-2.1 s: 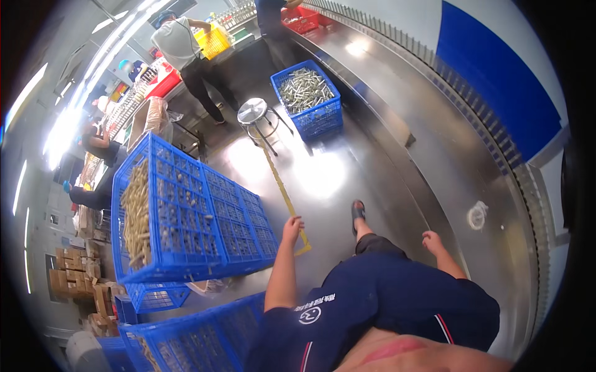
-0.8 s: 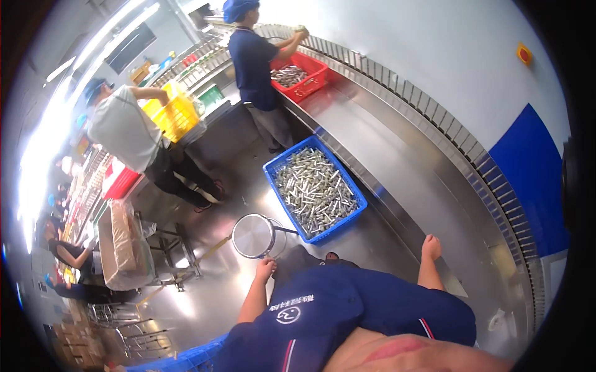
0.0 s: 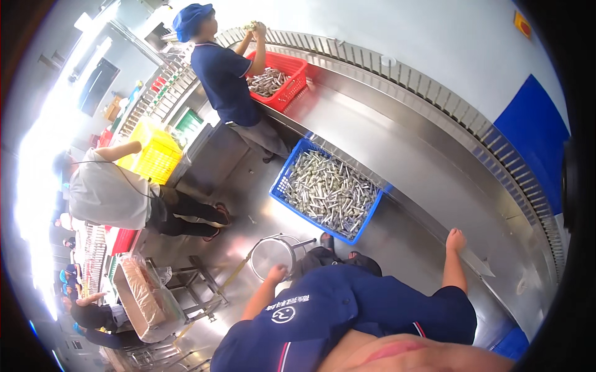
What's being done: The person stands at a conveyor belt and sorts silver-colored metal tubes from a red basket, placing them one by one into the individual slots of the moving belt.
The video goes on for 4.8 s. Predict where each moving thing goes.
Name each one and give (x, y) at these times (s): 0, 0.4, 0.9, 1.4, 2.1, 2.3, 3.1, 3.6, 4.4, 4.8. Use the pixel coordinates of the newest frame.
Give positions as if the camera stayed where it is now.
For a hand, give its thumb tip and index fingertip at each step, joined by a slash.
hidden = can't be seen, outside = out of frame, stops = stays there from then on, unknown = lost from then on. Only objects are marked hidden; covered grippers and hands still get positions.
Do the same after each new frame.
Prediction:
left hand: (286, 268)/(287, 268) (280, 264)/(280, 264) (274, 250)/(275, 251) (254, 230)/(255, 233) (241, 225)/(244, 228) (237, 220)/(240, 222) (237, 184)/(239, 186) (243, 176)/(245, 178) (245, 182)/(247, 182) (257, 166)/(256, 169)
right hand: (456, 229)/(455, 234) (414, 195)/(419, 188) (385, 174)/(392, 177) (388, 173)/(390, 183) (341, 150)/(352, 142) (350, 147)/(359, 147) (346, 146)/(350, 154) (329, 155)/(341, 149) (294, 199)/(305, 196) (300, 196)/(309, 192)

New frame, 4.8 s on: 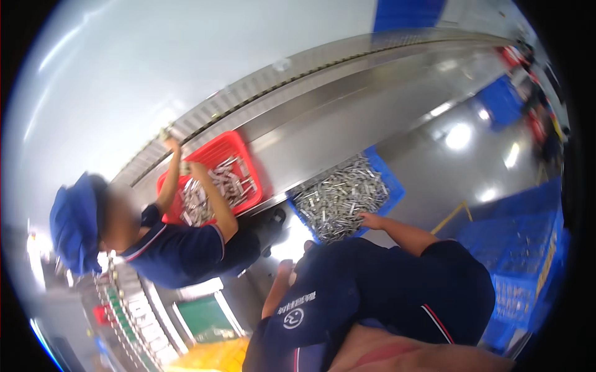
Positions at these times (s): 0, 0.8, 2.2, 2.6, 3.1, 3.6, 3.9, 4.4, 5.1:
silver metal tube: hidden hidden hidden (186, 219) (166, 154) hidden hidden hidden hidden
silver metal tube: hidden hidden hidden (197, 213) (179, 140) hidden hidden hidden hidden
silver metal tube: hidden hidden hidden hidden hidden (179, 171) (148, 167) hidden hidden
silver metal tubes: hidden hidden hidden hidden hidden hidden hidden (160, 188) (134, 164)
silver metal tubes: hidden hidden hidden hidden hidden hidden hidden (169, 177) (146, 157)
left hand: (294, 260)/(293, 262) (303, 287)/(303, 287) (249, 271)/(250, 267) (186, 220)/(186, 217) (166, 150)/(163, 148) (170, 187)/(166, 180) (145, 171)/(141, 166) (160, 188)/(159, 181) (137, 167)/(137, 163)
right hand: (360, 225)/(356, 215) (361, 218)/(357, 212) (220, 258)/(214, 258) (197, 215)/(198, 214) (176, 141)/(178, 134) (178, 173)/(174, 167) (149, 168)/(148, 158) (169, 182)/(164, 175) (142, 161)/(143, 157)

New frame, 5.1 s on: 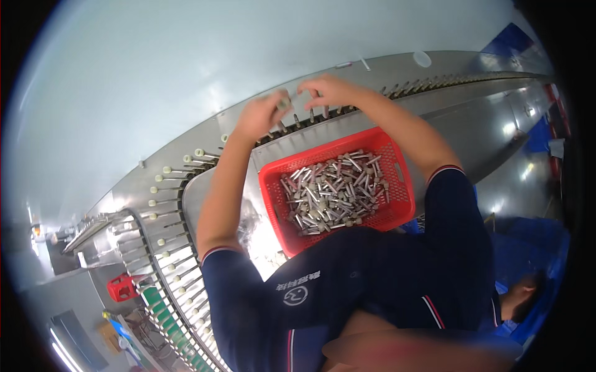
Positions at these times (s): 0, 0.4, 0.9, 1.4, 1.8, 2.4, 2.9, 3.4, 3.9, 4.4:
silver metal tubes: hidden hidden hidden hidden hidden hidden (266, 132) (234, 142) hidden hidden
silver metal tubes: hidden hidden hidden hidden hidden hidden (293, 109) (263, 128) hidden hidden
left hand: (296, 118)/(293, 107) (271, 136)/(262, 117) (262, 123)/(256, 123) (303, 178)/(298, 158) (264, 124)/(255, 121) (262, 146)/(248, 130) (266, 130)/(262, 127) (237, 136)/(229, 123) (265, 146)/(255, 142) (241, 159)/(232, 146)
right hand: (310, 111)/(305, 98) (307, 128)/(297, 108) (281, 118)/(287, 108) (341, 169)/(329, 151) (284, 116)/(287, 111) (315, 151)/(308, 138) (289, 117)/(291, 109) (276, 140)/(264, 124) (269, 117)/(274, 111) (296, 138)/(282, 122)

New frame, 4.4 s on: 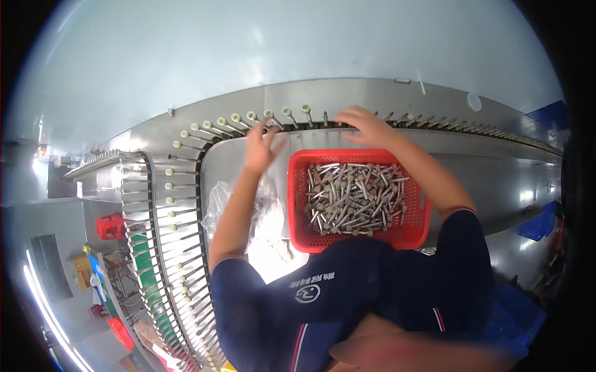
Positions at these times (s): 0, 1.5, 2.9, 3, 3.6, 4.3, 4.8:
silver metal tubes: hidden hidden (335, 183) (333, 185) (280, 94) hidden hidden
silver metal tubes: hidden hidden (358, 181) (360, 183) (316, 110) hidden hidden
silver metal tubes: hidden hidden hidden hidden hidden (350, 165) (281, 112)
left hand: (282, 140)/(278, 125) (302, 94)/(287, 95) (337, 188)/(335, 169) (334, 192)/(334, 171) (284, 83)/(274, 85) (283, 154)/(279, 140) (283, 120)/(281, 105)
right hand: (345, 138)/(337, 118) (316, 109)/(325, 102) (358, 181)/(354, 168) (358, 184)/(354, 171) (312, 114)/(317, 108) (348, 170)/(341, 159) (284, 117)/(286, 110)

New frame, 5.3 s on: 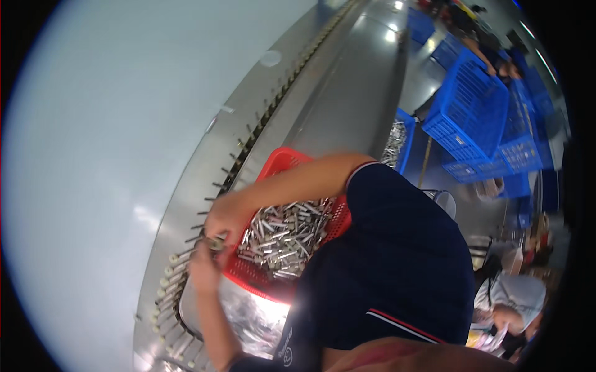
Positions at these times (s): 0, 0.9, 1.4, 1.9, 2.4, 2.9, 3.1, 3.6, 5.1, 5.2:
silver metal tubes: hidden hidden hidden hidden hidden (183, 241) (167, 248) hidden hidden hidden
silver metal tubes: hidden hidden hidden hidden hidden (187, 234) (162, 223) hidden hidden hidden
silver metal tubes: hidden hidden hidden hidden hidden hidden hidden hidden (199, 226) (190, 204)
left hand: (229, 253)/(210, 241) (198, 237)/(188, 242) (263, 249)/(244, 236) (192, 239)/(181, 236) (251, 253)/(231, 240) (186, 244)/(180, 244) (160, 245)/(159, 247) (227, 253)/(220, 247) (179, 241)/(170, 245) (180, 242)/(171, 248)
right hand: (232, 249)/(222, 241) (204, 230)/(195, 222) (285, 236)/(267, 231) (197, 235)/(191, 226) (283, 225)/(249, 224) (194, 241)/(188, 232) (173, 231)/(175, 216) (266, 206)/(246, 199) (197, 227)/(195, 217) (194, 221)/(194, 210)

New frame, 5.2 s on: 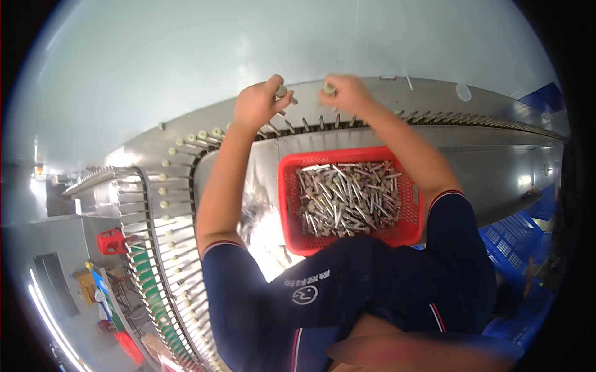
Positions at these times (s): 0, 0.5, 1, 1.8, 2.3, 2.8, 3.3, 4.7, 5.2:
silver metal tubes: hidden hidden hidden hidden (348, 174) (286, 114) hidden hidden hidden
left hand: (295, 103)/(282, 98) (278, 129)/(267, 109) (300, 112)/(289, 112) (273, 106)/(262, 108) (288, 159)/(283, 142) (277, 118)/(275, 112) (314, 195)/(313, 182) (337, 167)/(332, 159) (307, 139)/(305, 128)
right hand: (320, 104)/(327, 100) (325, 144)/(316, 125) (324, 114)/(330, 105) (292, 110)/(295, 103) (347, 178)/(334, 160) (283, 120)/(291, 113) (345, 191)/(333, 170) (390, 69)/(392, 67) (352, 143)/(346, 125)

